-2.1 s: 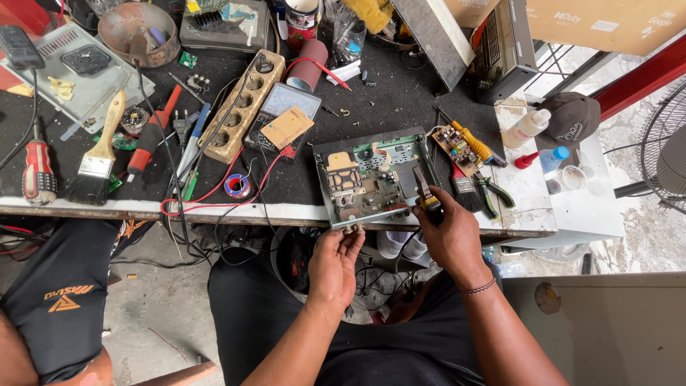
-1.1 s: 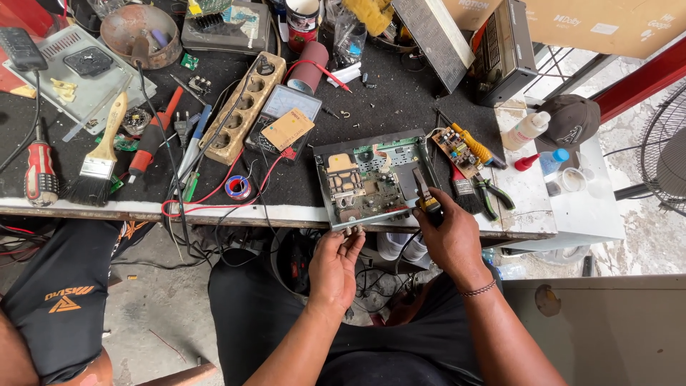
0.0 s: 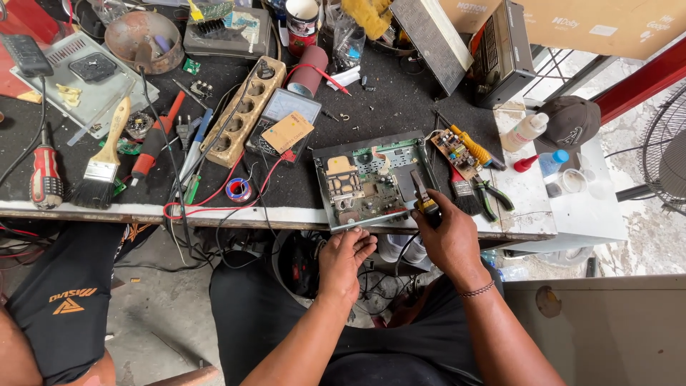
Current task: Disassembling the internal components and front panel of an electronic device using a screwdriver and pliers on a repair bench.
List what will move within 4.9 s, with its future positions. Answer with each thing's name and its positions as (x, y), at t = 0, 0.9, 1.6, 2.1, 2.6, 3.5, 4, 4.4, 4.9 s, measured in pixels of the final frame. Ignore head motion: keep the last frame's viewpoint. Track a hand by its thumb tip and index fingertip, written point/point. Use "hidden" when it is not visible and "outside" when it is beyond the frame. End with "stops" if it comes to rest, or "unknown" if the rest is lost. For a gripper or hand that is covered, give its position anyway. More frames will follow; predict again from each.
yellow and black handled pliers: (426, 203) (449, 231) (369, 268) (368, 265) (373, 270) (373, 263) (372, 269) (448, 207) (432, 204)
left hand: (359, 229)/(361, 232) (333, 217)/(355, 232) (340, 218)/(346, 237) (342, 220)/(350, 236) (341, 219)/(354, 234) (341, 218)/(352, 218) (341, 217)/(356, 233) (364, 236)/(365, 240) (357, 230)/(359, 242)
right hand: (415, 213)/(428, 192) (426, 235)/(431, 229) (362, 272)/(359, 261) (360, 268)/(359, 258) (368, 276)/(367, 261) (379, 263)/(363, 272) (365, 283)/(367, 260) (424, 225)/(442, 202) (418, 219)/(431, 199)

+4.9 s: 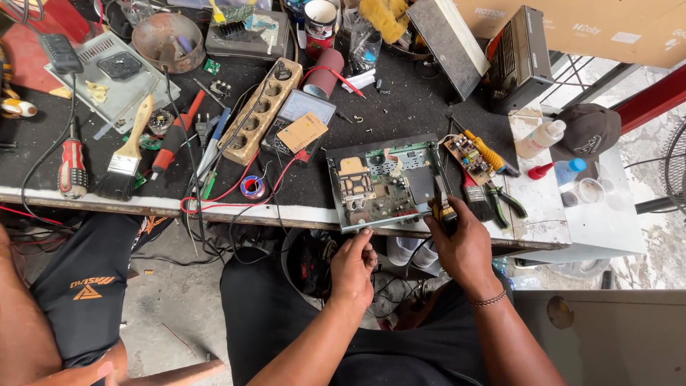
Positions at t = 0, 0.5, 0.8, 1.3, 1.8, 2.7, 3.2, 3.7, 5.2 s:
yellow and black handled pliers: (444, 208) (444, 209) (432, 210) stops
right hand: (430, 222)/(443, 203) (430, 221)/(441, 202) (422, 223)/(433, 201) (416, 228)/(427, 204) stops

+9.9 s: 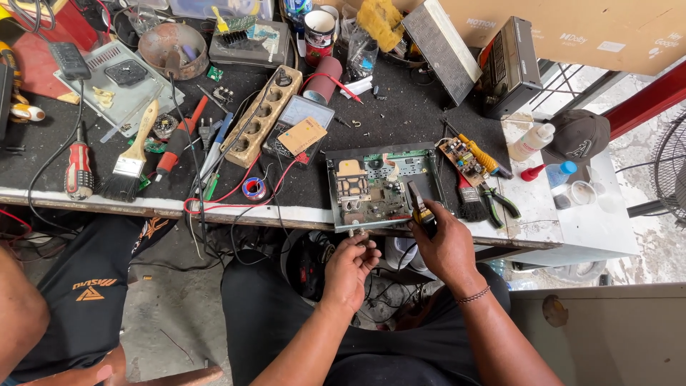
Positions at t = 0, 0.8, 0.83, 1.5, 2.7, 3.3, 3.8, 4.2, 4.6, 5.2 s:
yellow and black handled pliers: (422, 213) (422, 213) (422, 213) (423, 213) (422, 213) (422, 213) (423, 212) (425, 212) (479, 193) (453, 169)
left hand: (363, 248)/(368, 236) (368, 249)/(374, 235) (368, 249)/(374, 235) (367, 247)/(371, 235) (363, 242)/(371, 233) (349, 237)/(352, 239) (326, 225)/(344, 237) (336, 219)/(352, 235) stops
right hand: (411, 226)/(420, 204) (412, 227)/(421, 204) (412, 227)/(421, 204) (412, 227)/(422, 203) (412, 227)/(422, 203) (412, 227)/(422, 205) (414, 226)/(423, 204) (415, 225)/(424, 202) (457, 193)/(466, 202) (442, 172)/(450, 160)

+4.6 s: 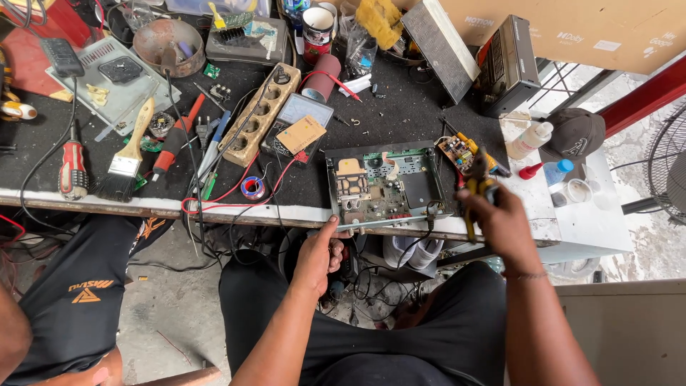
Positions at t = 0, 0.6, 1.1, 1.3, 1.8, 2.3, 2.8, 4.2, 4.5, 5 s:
yellow and black handled pliers: (479, 191) (452, 167) (451, 180) stops
left hand: (337, 217)/(350, 234) (339, 214)/(350, 232) (340, 214)/(351, 232) (339, 213)/(350, 232) (341, 212)/(346, 233) (336, 216)/(357, 227) (335, 216)/(352, 232) (337, 212)/(348, 219) stops
right hand: (458, 191)/(466, 200) (441, 170)/(450, 158) (442, 221)/(441, 205) (444, 221)/(442, 213) (446, 224)/(444, 217) (446, 223)/(439, 215) (387, 231)/(378, 220) (370, 230)/(364, 227) (370, 229)/(364, 228) (366, 237)/(359, 224)

